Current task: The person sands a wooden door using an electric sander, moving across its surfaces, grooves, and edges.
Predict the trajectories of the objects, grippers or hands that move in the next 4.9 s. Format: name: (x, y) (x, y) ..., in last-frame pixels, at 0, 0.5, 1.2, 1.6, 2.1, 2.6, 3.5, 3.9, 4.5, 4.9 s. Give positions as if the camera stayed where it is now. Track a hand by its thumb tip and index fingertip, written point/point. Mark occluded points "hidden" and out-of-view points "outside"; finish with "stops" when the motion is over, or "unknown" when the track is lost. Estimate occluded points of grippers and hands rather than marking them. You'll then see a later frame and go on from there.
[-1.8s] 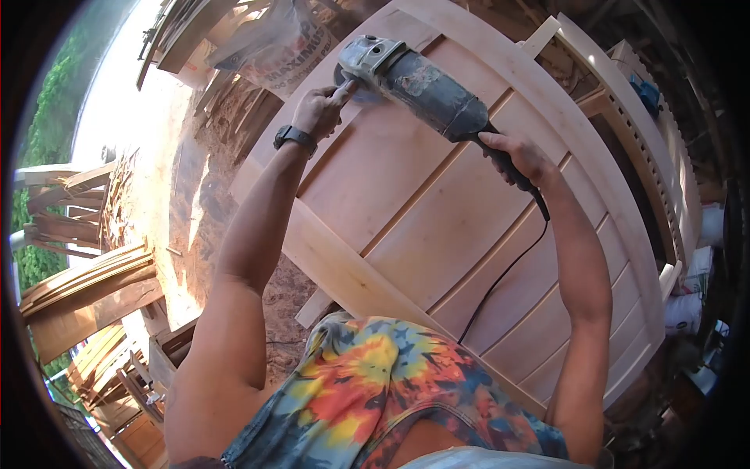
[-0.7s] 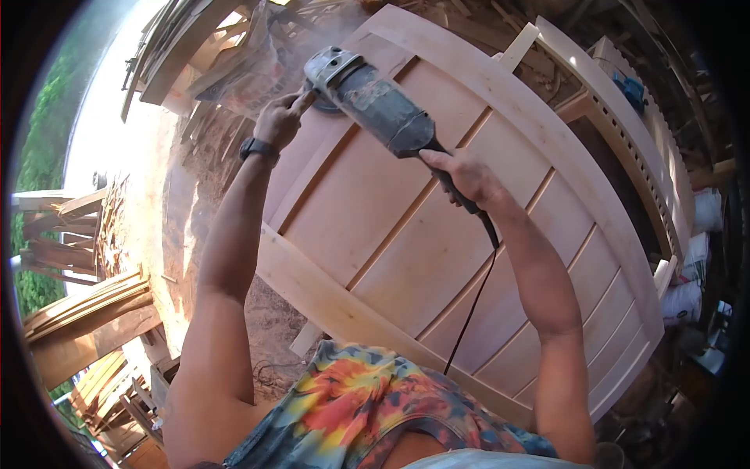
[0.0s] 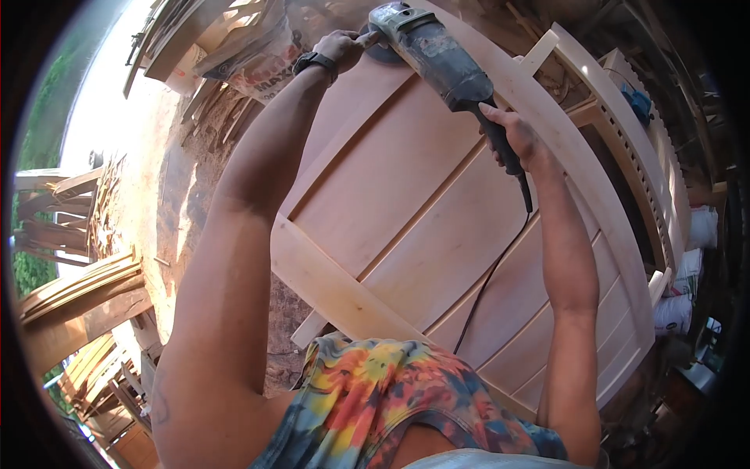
grey corded electric disc sander: (443, 63) (362, 143) (317, 191) (445, 70) (462, 60) (371, 167) (360, 109) (493, 53) (402, 69) (309, 167)
left hand: (378, 33)/(363, 40) (291, 129)/(287, 131) (249, 185)/(249, 180) (383, 37)/(377, 41) (406, 30)/(395, 35) (297, 168)/(300, 164) (292, 98)/(290, 101) (439, 13)/(425, 15) (330, 58)/(323, 60) (246, 181)/(247, 175)
right hand: (483, 103)/(487, 132) (396, 190)/(408, 208) (357, 253)/(373, 238) (464, 139)/(477, 141) (490, 127)/(501, 128) (425, 234)/(435, 220) (397, 179)/(413, 176) (505, 113)/(515, 116) (439, 128)/(449, 125) (372, 219)/(381, 204)

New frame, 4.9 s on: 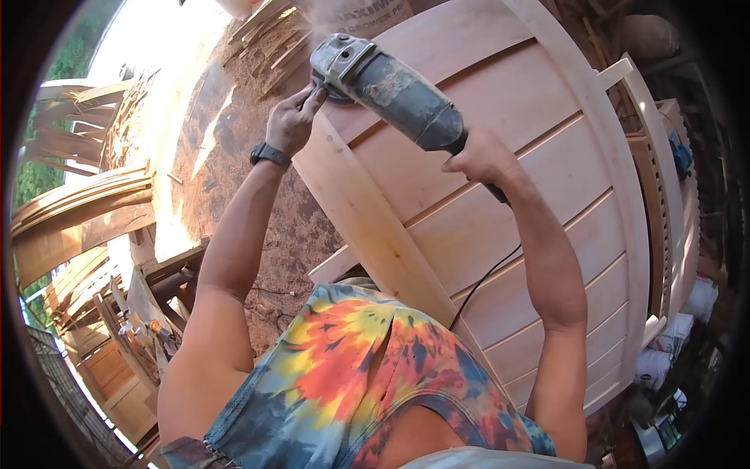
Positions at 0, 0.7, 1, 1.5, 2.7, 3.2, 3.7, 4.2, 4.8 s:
grey corded electric disc sander: (396, 96) (507, 89) (598, 73) (516, 83) (517, 42) (631, 182) (619, 369) (633, 339) (634, 171)
left hand: (321, 92)/(320, 89) (442, 49)/(434, 48) (555, 22)/(540, 20) (447, 49)/(437, 49) outside (621, 125)/(607, 116) (639, 349)/(642, 333) (648, 309)/(644, 298) (621, 117)/(609, 112)
right hand: (448, 166)/(457, 155) (527, 170)/(534, 164) (602, 134)/(607, 133) (538, 160)/(548, 160) (521, 107)/(532, 113) (604, 235)/(608, 243) (583, 386)/(583, 388) (597, 363)/(598, 365) (610, 229)/(616, 236)

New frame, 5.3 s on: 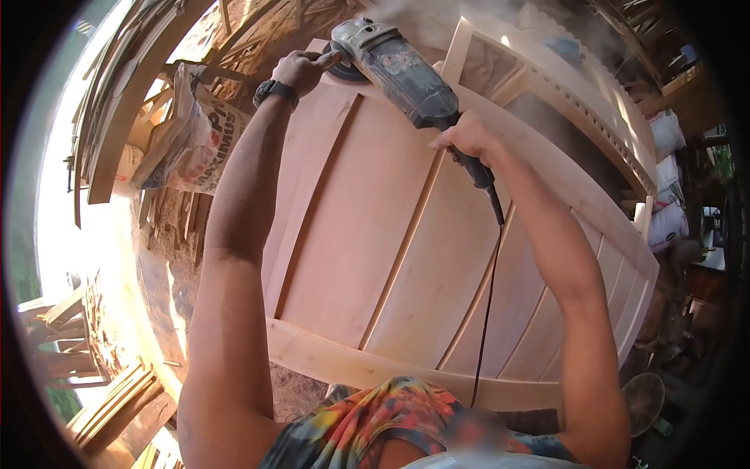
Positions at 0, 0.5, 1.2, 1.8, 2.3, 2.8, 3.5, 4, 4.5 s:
grey corded electric disc sander: (404, 76) (341, 193) (275, 366) (505, 441) (511, 446) (287, 379) (532, 437) (609, 425) (603, 424)
left hand: (339, 54)/(327, 61) (249, 176)/(250, 178) (214, 348)/(221, 348) (496, 419)/(480, 398) (502, 421)/(490, 402) (215, 326)/(224, 315) (521, 419)/(520, 410) (624, 403)/(617, 394) (608, 412)/(597, 403)
right hand: (434, 145)/(446, 144) (379, 240)/(394, 236) (314, 423)/(330, 391) outside/(479, 468) outside (310, 460)/(332, 440) outside/(507, 463) (593, 446)/(584, 446) (588, 444)/(581, 444)

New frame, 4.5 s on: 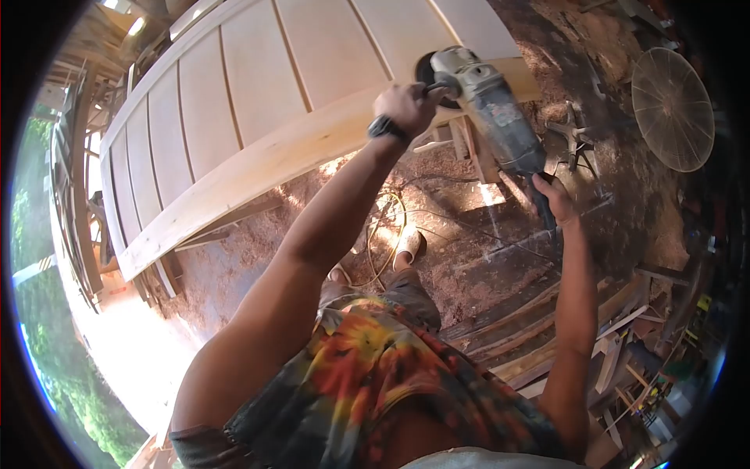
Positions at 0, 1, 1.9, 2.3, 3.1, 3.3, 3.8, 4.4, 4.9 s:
grey corded electric disc sander: (500, 120) (152, 257) (539, 130) (552, 127) (183, 241) (161, 254) (202, 241) (526, 151) (543, 118)
left hand: (445, 91)/(428, 100) (137, 269)/(143, 272) (502, 89)/(487, 89) (513, 85)/(497, 86) (159, 253)/(163, 249) (145, 264)/(149, 264) (170, 245)/(176, 247) (486, 115)/(467, 118) (507, 81)/(490, 81)
right hand: (534, 173)/(528, 182) (164, 282)/(184, 262) (558, 192)/(549, 204) (572, 180)/(562, 194) (208, 274)/(228, 268) (171, 284)/(194, 281) (223, 279)/(246, 274) (543, 218)/(537, 227) (568, 176)/(559, 188)

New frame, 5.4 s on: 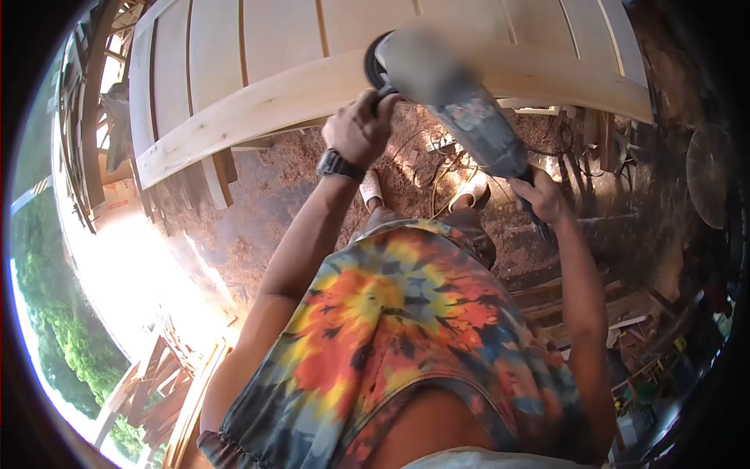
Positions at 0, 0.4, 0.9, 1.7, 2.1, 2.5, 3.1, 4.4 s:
grey corded electric disc sander: (466, 115) (251, 135) (249, 118) (660, 155) (635, 152) (471, 138) (212, 165) (554, 112)
left hand: (392, 95)/(383, 101) (204, 146)/(205, 140) (194, 132)/(204, 115) (658, 120)/(648, 105) (623, 114)/(605, 108) (410, 111)/(397, 112) (175, 175)/(177, 171) (510, 64)/(501, 66)
right hand: (511, 180)/(507, 180) (288, 183)/(315, 180) (273, 174)/(293, 169) (656, 198)/(644, 202) (631, 210)/(619, 213) (504, 215)/(500, 221) (242, 211)/(270, 211) (571, 183)/(560, 184)

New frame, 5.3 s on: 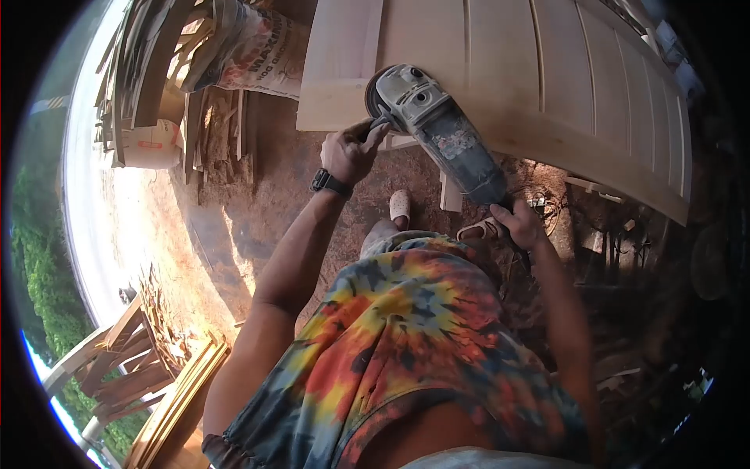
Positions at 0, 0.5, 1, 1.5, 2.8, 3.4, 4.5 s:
grey corded electric disc sander: (450, 141) (337, 125) (496, 175) (543, 169) (410, 149) (608, 215) (363, 159)
left hand: (385, 127)/(378, 123) (276, 116)/(273, 113) (457, 133)/(445, 128) (510, 127)/(495, 124) (358, 112)/(349, 109) (608, 172)/(597, 159) (300, 139)/(298, 139)
right hand: (491, 207)/(489, 209) (370, 187)/(393, 204) (501, 249)/(494, 262) (551, 234)/(542, 249) (428, 222)/(430, 220) (590, 267)/(577, 265) (392, 220)/(405, 232)

